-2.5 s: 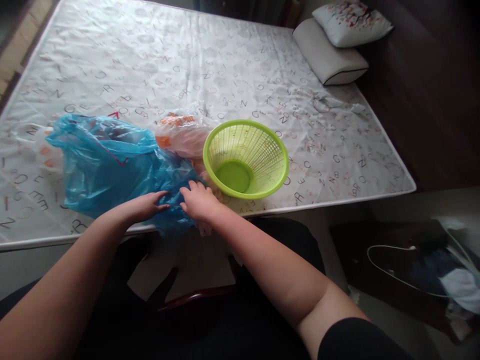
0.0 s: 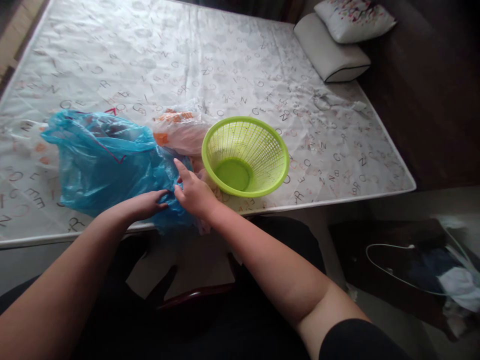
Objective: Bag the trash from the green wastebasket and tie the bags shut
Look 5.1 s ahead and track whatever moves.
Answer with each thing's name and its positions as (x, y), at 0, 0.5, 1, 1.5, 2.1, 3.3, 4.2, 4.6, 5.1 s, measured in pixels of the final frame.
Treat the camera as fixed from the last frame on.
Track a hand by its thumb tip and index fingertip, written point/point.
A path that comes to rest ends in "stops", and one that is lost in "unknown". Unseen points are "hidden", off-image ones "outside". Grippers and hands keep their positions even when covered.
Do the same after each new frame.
right hand: (176, 186)/(175, 160) (174, 194)/(169, 182) (180, 214)/(182, 205) stops

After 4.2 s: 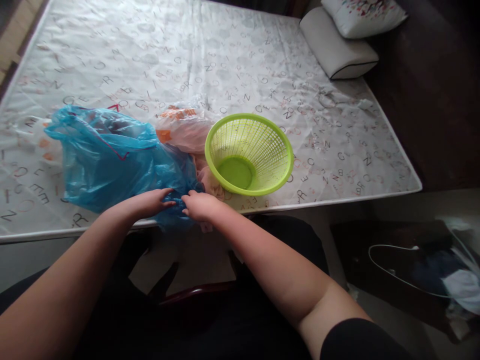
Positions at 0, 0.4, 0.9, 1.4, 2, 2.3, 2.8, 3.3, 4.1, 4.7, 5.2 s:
left hand: (176, 203)/(177, 191) (164, 179)/(167, 178) (132, 166)/(131, 164) (128, 157)/(125, 163) (129, 156)/(128, 165) (117, 155)/(119, 163) (100, 148)/(115, 158) (92, 147)/(118, 157) (81, 155)/(111, 166) (78, 150)/(114, 174) (80, 151)/(116, 175)

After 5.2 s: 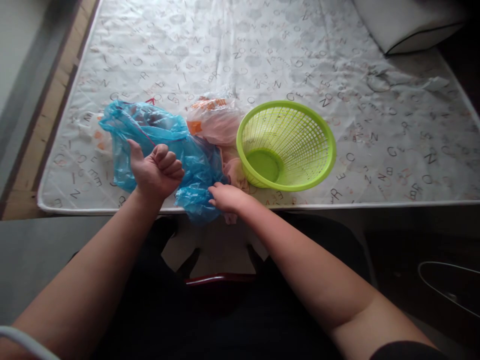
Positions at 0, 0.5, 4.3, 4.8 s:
small blue plastic bag with red drawstring: (200, 184) (199, 184) (183, 183) (183, 183)
right hand: (209, 202)/(211, 196) (209, 202)/(211, 196) (185, 262)/(155, 264) (186, 247)/(159, 242)

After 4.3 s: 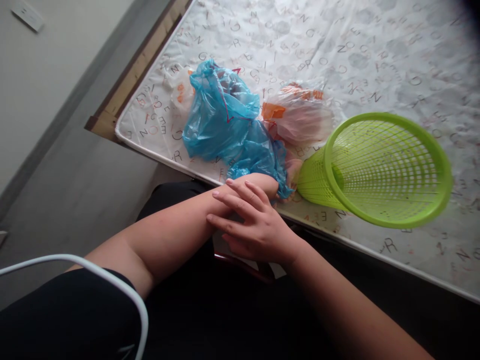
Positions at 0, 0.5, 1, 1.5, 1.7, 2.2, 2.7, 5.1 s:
small blue plastic bag with red drawstring: (260, 160) (260, 160) (260, 160) (262, 159) (272, 162) (265, 173) (268, 165) (264, 171)
right hand: (227, 232)/(206, 221) (231, 219)/(213, 203) (236, 216)/(226, 212) (268, 180)/(269, 165) (266, 188)/(274, 170) (241, 208)/(243, 208) unknown

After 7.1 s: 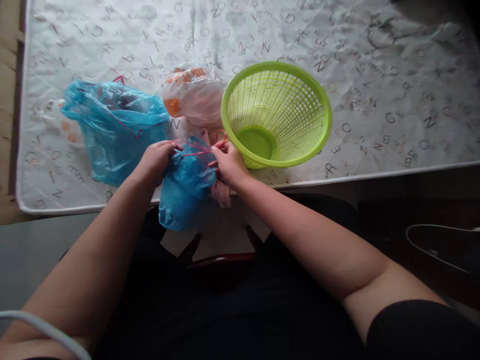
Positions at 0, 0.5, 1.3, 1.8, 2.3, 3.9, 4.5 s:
small blue plastic bag with red drawstring: (186, 182) (179, 182) (176, 184) (179, 189) (179, 189) (147, 169) (147, 173)
left hand: (178, 149)/(181, 149) (129, 131)/(142, 134) (122, 122)/(120, 124) (204, 177)/(201, 182) (202, 182)/(203, 185) (23, 148)/(39, 150) outside/(32, 125)
right hand: (211, 147)/(212, 150) (197, 167)/(199, 171) (207, 180)/(207, 181) (199, 145)/(193, 156) (190, 162)/(196, 160) (191, 140)/(204, 144) (172, 179)/(172, 173)

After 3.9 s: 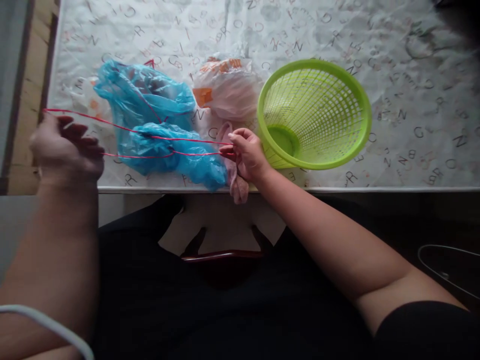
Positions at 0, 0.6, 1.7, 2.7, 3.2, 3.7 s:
small blue plastic bag with red drawstring: (174, 155) (174, 160) (172, 147) (196, 149) (196, 151) (183, 152)
left hand: (59, 119)/(74, 123) (28, 92)/(70, 98) (221, 163)/(220, 151) (194, 155)/(192, 152) (173, 138)/(170, 138) (138, 112)/(123, 115)
right hand: (223, 130)/(233, 136) (202, 168)/(200, 162) unknown

